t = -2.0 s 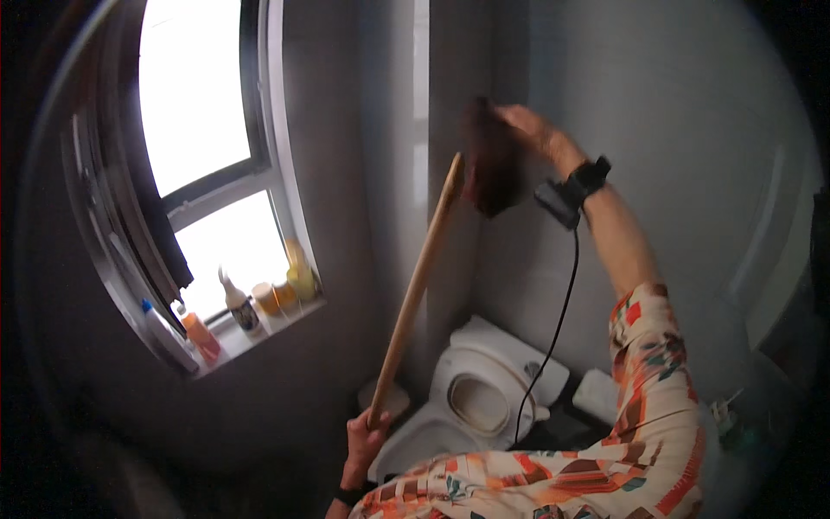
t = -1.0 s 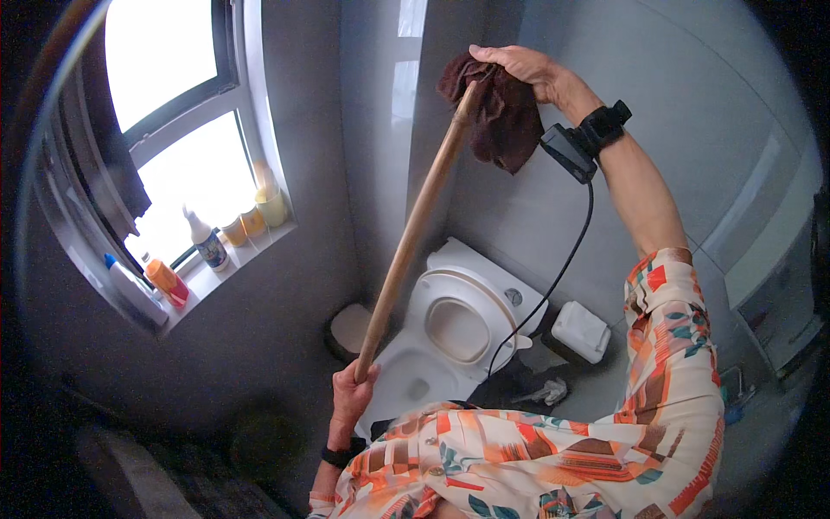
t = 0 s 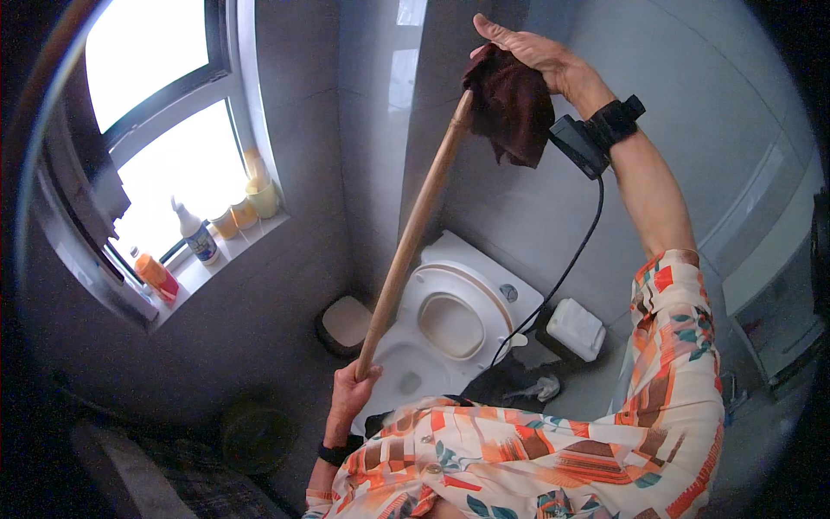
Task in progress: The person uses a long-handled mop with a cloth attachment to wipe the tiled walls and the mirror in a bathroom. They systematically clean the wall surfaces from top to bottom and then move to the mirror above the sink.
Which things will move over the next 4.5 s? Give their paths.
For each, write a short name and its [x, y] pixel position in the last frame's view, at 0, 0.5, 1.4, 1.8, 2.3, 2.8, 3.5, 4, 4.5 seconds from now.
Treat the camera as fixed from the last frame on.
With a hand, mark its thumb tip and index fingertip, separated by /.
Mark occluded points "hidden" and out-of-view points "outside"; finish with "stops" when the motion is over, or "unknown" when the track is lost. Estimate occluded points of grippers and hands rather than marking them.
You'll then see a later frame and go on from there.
long wooden pole: [410, 237] [415, 246] [419, 246] [413, 253] [420, 253] [393, 246] [411, 77] [434, 49] [468, 76]
dark brown cloth: [511, 104] [509, 103] [489, 136] [467, 128] [479, 117] [437, 49] outside hidden outside
left hand: [379, 369]/[374, 371] [380, 375]/[375, 379] [385, 375]/[380, 381] [390, 383]/[386, 391] [396, 381]/[393, 388] [398, 339]/[395, 346] [437, 184]/[437, 200] [477, 108]/[469, 127] [497, 111]/[489, 123]
right hand: [482, 28]/[476, 61] [476, 39]/[474, 56] [450, 73]/[451, 69] [439, 60]/[436, 50] [457, 30]/[450, 23] [472, 210]/[471, 186] [407, 309]/[389, 297] [423, 296]/[419, 299] [464, 258]/[460, 256]

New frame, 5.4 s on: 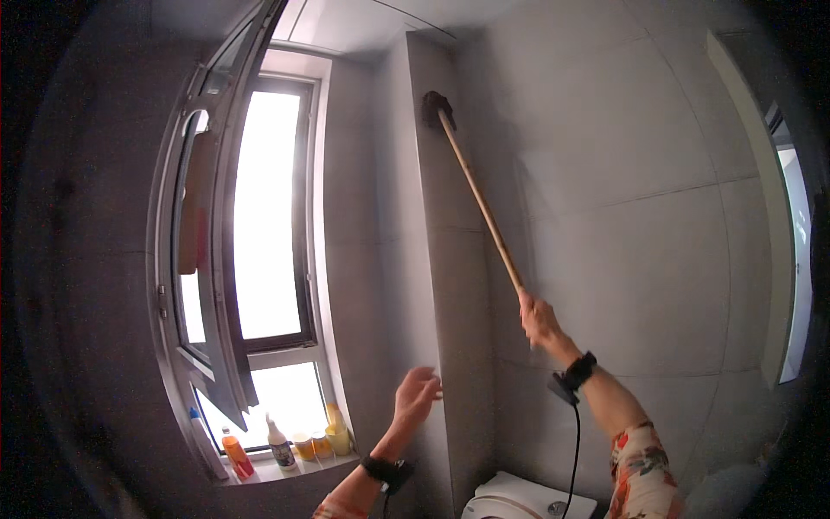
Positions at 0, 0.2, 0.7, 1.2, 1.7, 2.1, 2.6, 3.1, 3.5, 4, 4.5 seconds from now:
long wooden pole: [484, 208] [463, 155] [447, 111] [461, 123] [475, 150] [497, 226] [504, 366] [503, 261] [473, 133] [473, 166] [483, 346]
dark brown cloth: [437, 109] [418, 75] [411, 50] [430, 62] [446, 82] [456, 130] [471, 247] [458, 160] [434, 73] [444, 89] [438, 217]
left hand: [432, 380]/[431, 372] [409, 416]/[409, 409] [381, 466]/[384, 462] [373, 480]/[376, 476] [369, 417]/[357, 397] [414, 394]/[399, 361] [468, 403]/[466, 386] [446, 425]/[445, 413] [400, 452]/[398, 443] [389, 468]/[388, 460] [436, 467]/[435, 461]
right hand: [515, 300]/[517, 296] [500, 220]/[502, 246] [474, 152]/[476, 179] [482, 165]/[484, 188] [493, 187]/[496, 208] [523, 294]/[524, 318] [533, 468]/[530, 485] [542, 342]/[541, 364] [496, 174]/[506, 201] [495, 222]/[497, 249] [519, 452]/[520, 468]

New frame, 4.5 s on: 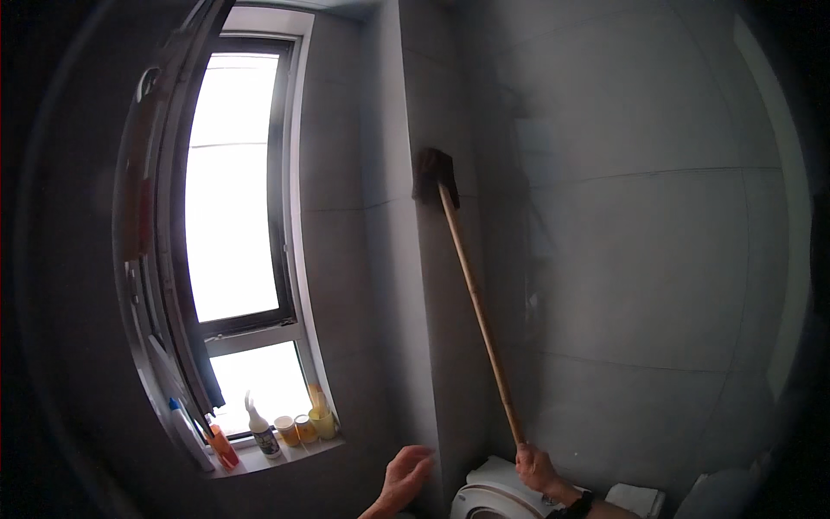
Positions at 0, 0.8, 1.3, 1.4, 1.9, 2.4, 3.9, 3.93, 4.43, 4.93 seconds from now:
long wooden pole: [482, 322] [452, 98] [423, 78] [423, 102] [455, 313] [448, 360] [443, 401] [444, 390] [465, 282] [482, 340]
dark brown cloth: [434, 175] [406, 16] [421, 86] [423, 100] [435, 161] [433, 216] [433, 269] [438, 259] hidden hidden
left hand: [430, 460]/[429, 452] [381, 459]/[381, 448] [367, 461]/[368, 454] [369, 462]/[370, 455] [425, 402]/[420, 392] [465, 380]/[464, 389] [461, 430]/[459, 431] [461, 422]/[460, 424] [469, 303]/[456, 300] [474, 352]/[477, 364]
right hand: [520, 442]/[520, 458] [483, 163]/[494, 194] [454, 137]/[460, 173] [461, 172]/[464, 211] [461, 432]/[461, 441] [462, 498]/[466, 495] outside [454, 518]/[455, 516] [457, 404]/[461, 387] [491, 484]/[493, 482]

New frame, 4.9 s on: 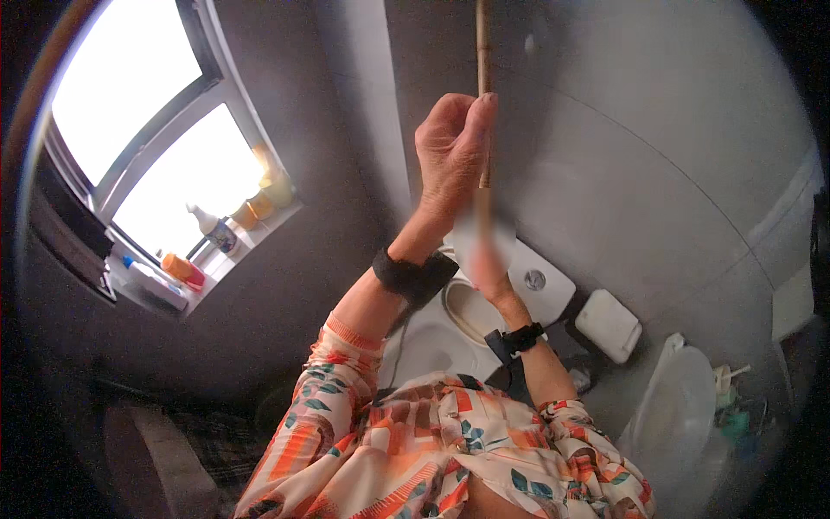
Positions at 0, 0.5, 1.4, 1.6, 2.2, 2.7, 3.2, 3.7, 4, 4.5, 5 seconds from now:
long wooden pole: [485, 78] [501, 121] [464, 182] [459, 218] [480, 146] [447, 171] [443, 256] [437, 269] [425, 247] [395, 240] [386, 256]
dark brown cloth: hidden hidden [472, 25] [456, 72] [480, 8] [471, 31] [470, 128] [470, 150] [455, 109] [421, 85] [428, 95]
left hand: [490, 101]/[490, 119] [505, 133]/[507, 156] [475, 210]/[469, 217] [475, 252]/[473, 262] [497, 177]/[495, 179] [461, 188]/[456, 200] [457, 268]/[455, 275] [447, 284]/[444, 290] [439, 271]/[439, 275] [413, 268]/[413, 270] [396, 274]/[392, 275]
right hand: [469, 257]/[471, 254] [505, 297]/[500, 313] [454, 323]/[451, 339] [460, 344]/[456, 357] [469, 294]/[472, 304] [431, 314]/[427, 336] [429, 373]/[423, 390] [414, 385]/[410, 402] [411, 377]/[409, 390] [394, 380]/[395, 383] [397, 191]/[384, 208]

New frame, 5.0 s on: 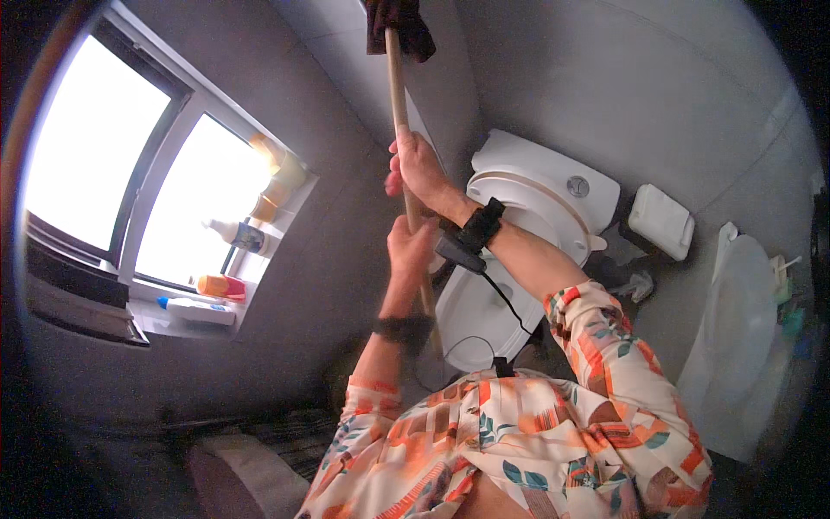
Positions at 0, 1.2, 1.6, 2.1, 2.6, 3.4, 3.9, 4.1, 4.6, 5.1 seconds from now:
long wooden pole: [411, 205] [431, 278] [433, 289] [421, 222] [424, 219] [413, 240] [425, 271] [427, 278] [432, 287] [395, 281]
dark brown cloth: [398, 23] [457, 172] [465, 181] [468, 90] [479, 109] [474, 141] [473, 188] [471, 199] [470, 202] [454, 159]
left hand: [428, 221]/[425, 225] [421, 382]/[416, 385] [417, 408]/[414, 413] [400, 363]/[398, 369] [382, 348]/[374, 359] [365, 351]/[356, 361] [383, 352]/[371, 360] [389, 354]/[382, 360] [400, 375]/[394, 383] [358, 410]/[352, 417]
right hand: [399, 131]/[393, 155] [443, 229]/[433, 247] [450, 234]/[437, 253] [443, 157]/[429, 178] [451, 164]/[436, 180] [441, 189]/[427, 202] [441, 228]/[437, 239] [437, 243]/[437, 251] [452, 246]/[443, 256] [420, 226]/[405, 241]

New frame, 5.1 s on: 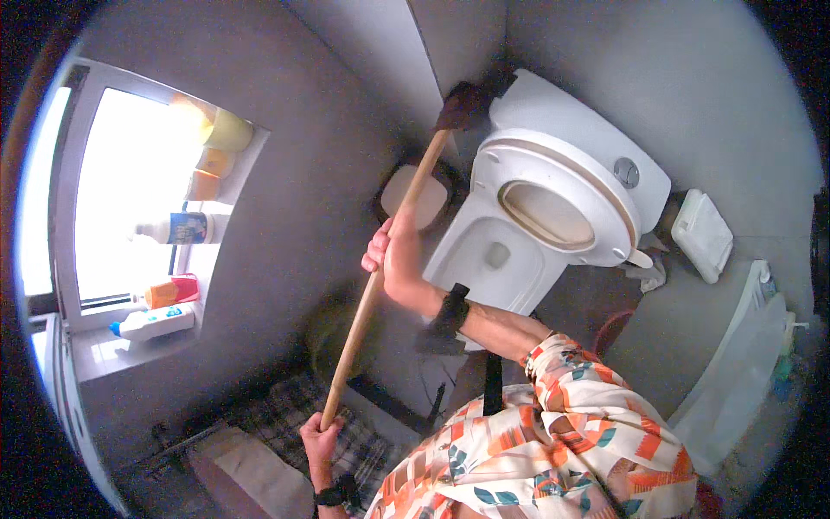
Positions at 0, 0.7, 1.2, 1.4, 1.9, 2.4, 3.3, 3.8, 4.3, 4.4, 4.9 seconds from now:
long wooden pole: [376, 275] [374, 206] [449, 27] outside hidden hidden hidden hidden hidden hidden hidden
dark brown cloth: [464, 106] outside hidden hidden hidden hidden hidden hidden hidden hidden hidden
left hand: [340, 419]/[333, 427] [401, 375]/[399, 377] [415, 325]/[416, 325] [404, 296]/[413, 307] [130, 193]/[215, 167] unknown
right hand: [411, 205]/[388, 227] [382, 81]/[339, 156] [467, 242]/[392, 152] [547, 241]/[487, 223] [505, 269]/[453, 264] [498, 417]/[449, 405] unknown

